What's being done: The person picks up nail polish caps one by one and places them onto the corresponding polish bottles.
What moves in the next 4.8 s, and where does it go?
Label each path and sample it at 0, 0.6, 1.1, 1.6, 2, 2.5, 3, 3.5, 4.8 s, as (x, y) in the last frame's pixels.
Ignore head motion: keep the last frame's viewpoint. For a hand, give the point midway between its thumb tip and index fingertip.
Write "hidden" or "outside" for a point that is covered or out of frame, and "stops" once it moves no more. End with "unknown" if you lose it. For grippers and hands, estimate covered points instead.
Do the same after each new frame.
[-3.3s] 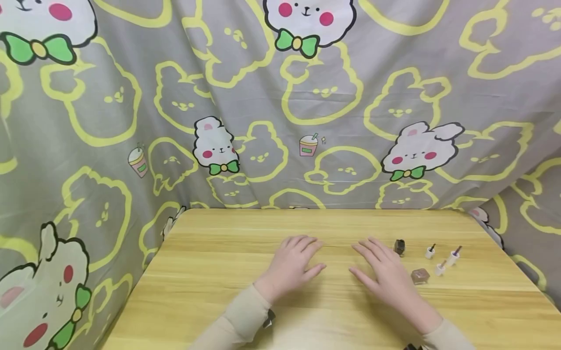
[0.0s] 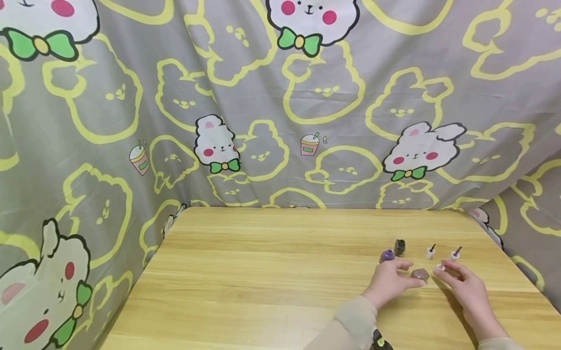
brown nail polish bottle: (420, 276) (420, 276) (420, 276) (418, 278) (413, 282) (399, 281) (381, 276) (364, 271) (320, 240)
white cap with brown brush: (439, 269) (439, 268) (439, 268) (440, 269) (440, 269) (438, 271) (426, 270) (406, 274) (352, 244)
left hand: (424, 275) (426, 278) (428, 279) (423, 281) (419, 286) (406, 284) (387, 280) (369, 274) (324, 241)
right hand: (443, 266) (439, 267) (438, 268) (439, 269) (437, 270) (434, 271) (425, 270) (404, 276) (351, 246)

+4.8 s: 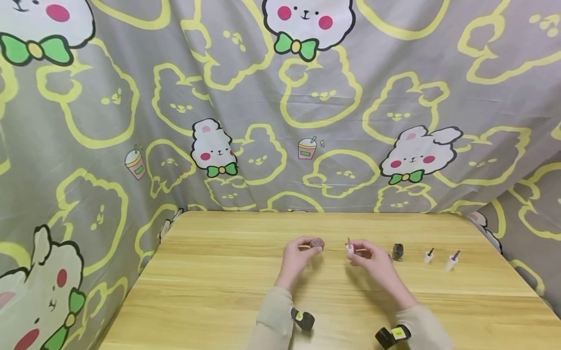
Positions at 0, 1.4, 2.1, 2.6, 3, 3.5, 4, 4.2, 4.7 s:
brown nail polish bottle: (317, 244) (320, 244) (323, 245) (323, 246) (325, 247) (329, 252) (331, 253) stops
white cap with brown brush: (350, 248) (349, 238) (347, 243) (346, 245) (345, 246) (343, 248) (342, 249) (340, 246) (339, 245)
left hand: (321, 246) (326, 245) (329, 246) (330, 247) (333, 249) (338, 253) stops
right hand: (349, 250) (349, 239) (347, 246) (347, 247) (345, 248) (343, 248) (342, 248) (340, 243) (339, 242)

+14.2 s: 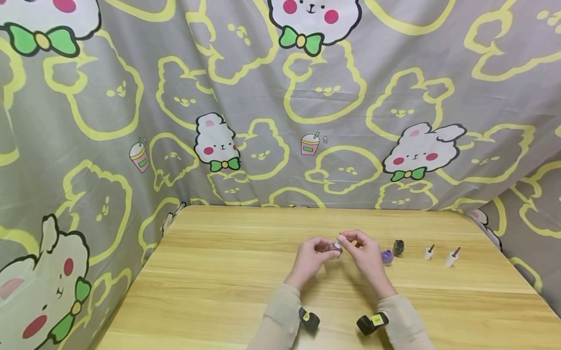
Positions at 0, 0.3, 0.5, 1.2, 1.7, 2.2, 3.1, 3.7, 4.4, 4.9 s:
brown nail polish bottle: (335, 250) (332, 247) (327, 244) (303, 235) (292, 235) (283, 234) stops
white cap with brown brush: (338, 243) (336, 241) (333, 238) (307, 228) (295, 228) (285, 227) stops
left hand: (338, 251) (336, 248) (332, 245) (306, 235) (295, 235) (286, 234) (283, 231) stops
right hand: (341, 237) (340, 237) (340, 236) (345, 232) (353, 236) (378, 246) (427, 262) (454, 261) (467, 264) (462, 257)

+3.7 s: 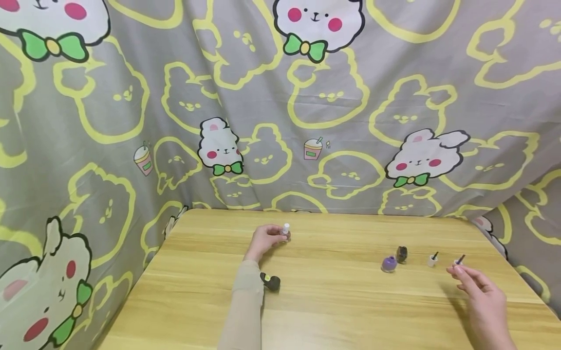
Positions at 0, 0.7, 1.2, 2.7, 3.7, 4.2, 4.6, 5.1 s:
white cap with purple brush: (458, 264) (458, 264) (458, 264) (459, 264) (462, 264) (462, 260) (462, 256) (462, 251)
left hand: (286, 235) (284, 236) (284, 232) (319, 235) (363, 254) (379, 260) (390, 265) (395, 267)
right hand: (458, 268) (472, 271) (467, 264) (455, 264) (458, 266) unknown

